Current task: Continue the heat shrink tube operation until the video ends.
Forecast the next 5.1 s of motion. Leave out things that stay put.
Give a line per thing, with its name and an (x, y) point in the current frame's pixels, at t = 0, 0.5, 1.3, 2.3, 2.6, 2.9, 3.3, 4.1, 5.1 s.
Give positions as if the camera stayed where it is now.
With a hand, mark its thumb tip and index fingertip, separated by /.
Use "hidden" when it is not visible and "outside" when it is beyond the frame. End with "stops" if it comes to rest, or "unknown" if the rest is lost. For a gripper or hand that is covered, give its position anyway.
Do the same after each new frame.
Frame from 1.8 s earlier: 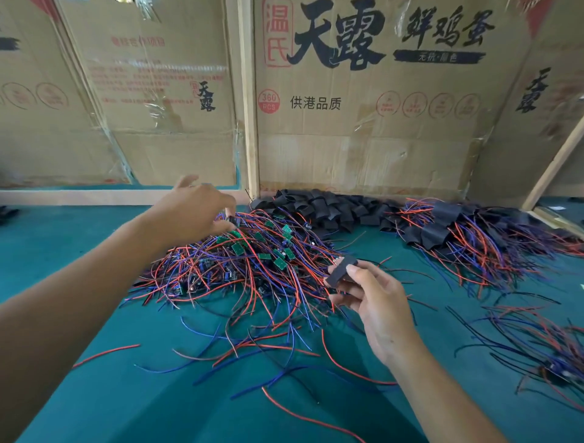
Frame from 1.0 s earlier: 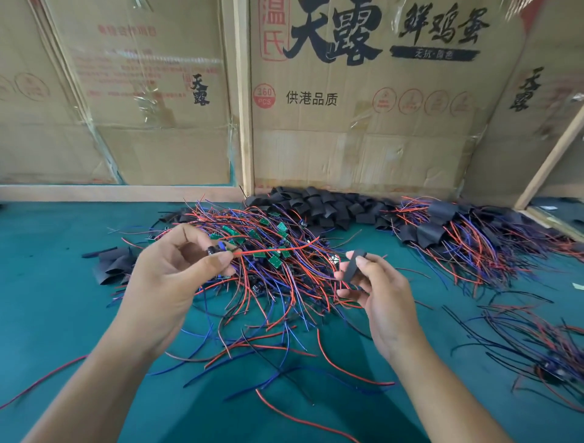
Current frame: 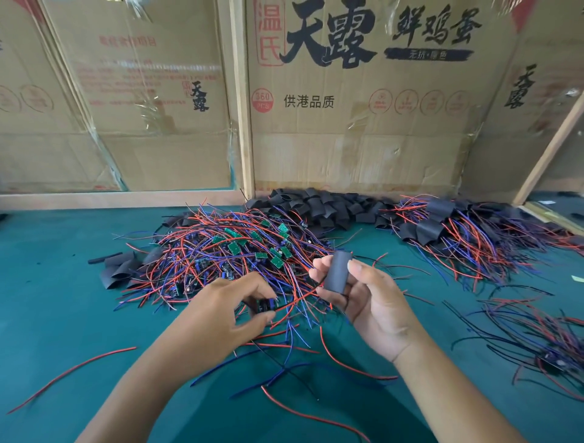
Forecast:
black heat shrink tube: (338, 271) (313, 299) (342, 273) (306, 322) (299, 329) (291, 339) (302, 334) (299, 322) (300, 312)
small circuit board with wires: (265, 305) (286, 317) (260, 306) (262, 313) hidden hidden hidden (271, 323) (281, 312)
left hand: (275, 316)/(274, 301) (307, 323)/(284, 334) (286, 299)/(285, 313) (278, 305)/(280, 309) (266, 312)/(286, 293) (267, 305)/(284, 299) (251, 371)/(245, 344) (280, 340)/(269, 323) (276, 316)/(279, 315)
right hand: (344, 262)/(322, 261) (320, 288)/(294, 281) (338, 286)/(333, 260) (301, 334)/(295, 311) (295, 344)/(289, 319) (283, 346)/(281, 328) (292, 342)/(287, 318) (290, 339)/(284, 308) (290, 328)/(287, 293)

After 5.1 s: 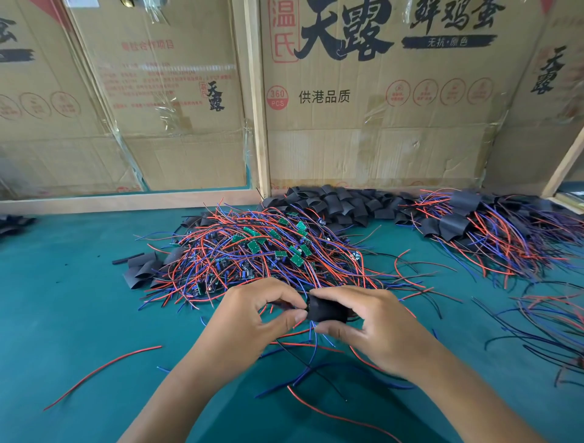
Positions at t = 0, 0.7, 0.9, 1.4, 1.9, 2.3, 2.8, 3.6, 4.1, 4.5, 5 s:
black heat shrink tube: (327, 309) (327, 318) (330, 317) (398, 266) (483, 202) (464, 202) stops
black heat shrink tube: hidden hidden hidden hidden hidden hidden hidden (325, 207) (316, 290) (312, 290) (311, 287)
black heat shrink tube: hidden hidden hidden hidden hidden hidden hidden hidden (317, 300) (324, 305) (362, 319)
left hand: (301, 313)/(303, 312) (298, 317)/(313, 317) (297, 318)/(318, 319) (306, 315)/(317, 301) (308, 325)/(317, 318) (290, 310)/(297, 308) (293, 317)/(299, 318) (295, 303)/(301, 295) (313, 304)/(314, 283) (307, 303)/(309, 289) (310, 299)/(307, 280)
right hand: (315, 325)/(310, 289) (317, 332)/(317, 305) (323, 327)/(317, 309) (401, 277)/(385, 250) (491, 216)/(490, 197) (488, 216)/(487, 205) (343, 211)/(341, 214) (319, 207)/(323, 199) (334, 291)/(319, 288) (332, 301)/(334, 300) (351, 296)/(354, 276)

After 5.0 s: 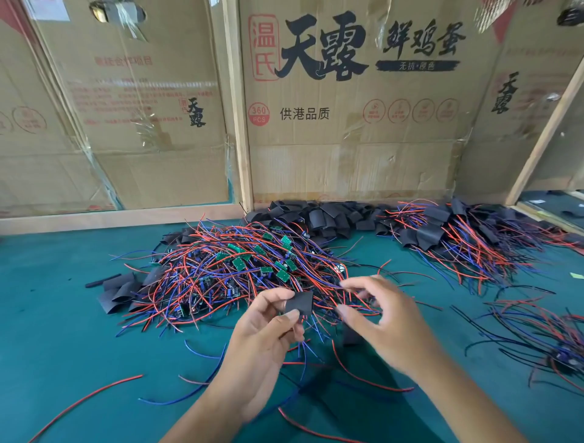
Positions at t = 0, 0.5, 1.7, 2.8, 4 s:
black heat shrink tube: (299, 304) (334, 297) (377, 287) (340, 316) (327, 331)
small circuit board with wires: hidden hidden (252, 277) (214, 257) (260, 276)
left hand: (299, 317)/(295, 297) (329, 311)/(332, 306) (255, 274)/(251, 271) (224, 262)/(217, 259) (274, 280)/(264, 266)
right hand: (339, 311)/(340, 291) (332, 297)/(316, 296) (384, 265)/(364, 289) (326, 333)/(315, 310) (316, 345)/(319, 326)

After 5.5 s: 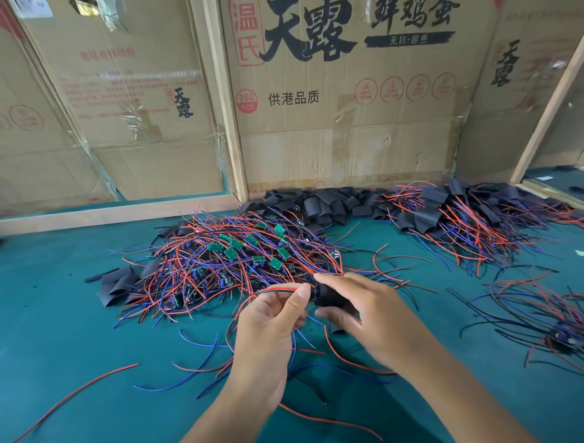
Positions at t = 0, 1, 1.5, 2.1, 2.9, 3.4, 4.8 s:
black heat shrink tube: (329, 295) (325, 301) (323, 304) (384, 198) hidden hidden hidden
black heat shrink tube: (338, 324) (338, 324) (338, 324) (338, 324) (333, 317) (320, 311) (343, 293)
left hand: (307, 289)/(309, 290) (322, 304)/(318, 305) (316, 317)/(326, 306) (296, 302)/(313, 283) (290, 297)/(301, 298) (314, 301)/(317, 305) (270, 267)/(272, 258)
right hand: (316, 310)/(313, 272) (311, 313)/(304, 269) (308, 320)/(318, 284) (380, 201)/(383, 186) (319, 330)/(337, 306) (326, 308)/(327, 296) (330, 299)/(328, 283)

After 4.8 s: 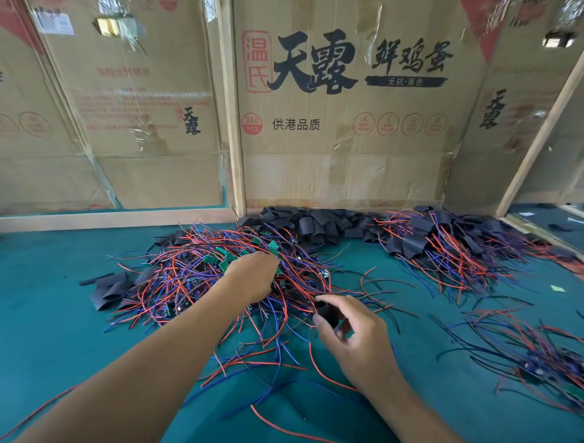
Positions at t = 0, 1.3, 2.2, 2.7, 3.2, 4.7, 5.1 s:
black heat shrink tube: (328, 313) (332, 313) (302, 346) (300, 348) (296, 350) (349, 293) (352, 293)
small circuit board with wires: (276, 269) (218, 263) (213, 266) (214, 266) (211, 266) (334, 286) (336, 288)
left hand: (262, 282)/(264, 274) (219, 258)/(241, 275) (215, 260)/(235, 275) (217, 258)/(236, 274) (216, 260)/(235, 275) (332, 285)/(332, 280) (331, 287)/(335, 285)
right hand: (317, 318)/(316, 303) (320, 321)/(322, 308) (295, 361)/(291, 332) (287, 362)/(289, 337) (292, 359)/(285, 331) (337, 302)/(343, 276) (341, 302)/(346, 274)

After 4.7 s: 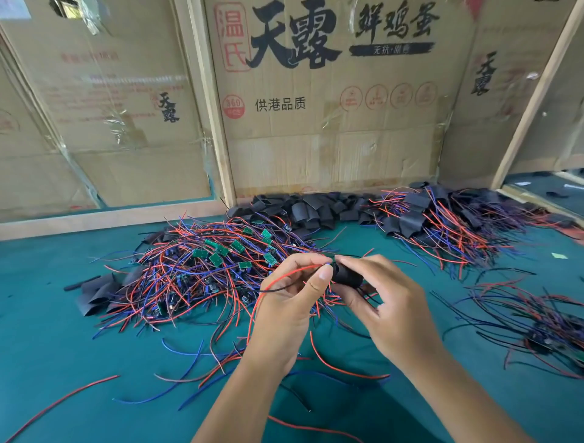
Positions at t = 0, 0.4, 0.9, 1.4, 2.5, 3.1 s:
black heat shrink tube: (346, 275) (348, 275) (347, 275) (346, 276) (448, 191) (436, 194)
left hand: (328, 268)/(328, 263) (327, 270)/(331, 268) (330, 271)/(330, 274) (322, 265)/(346, 272) (332, 299)/(331, 305) (327, 295)/(324, 306)
right hand: (335, 286)/(339, 258) (339, 286)/(342, 256) (338, 286)/(339, 256) (337, 288)/(341, 260) (447, 197)/(457, 181) (436, 201)/(442, 189)

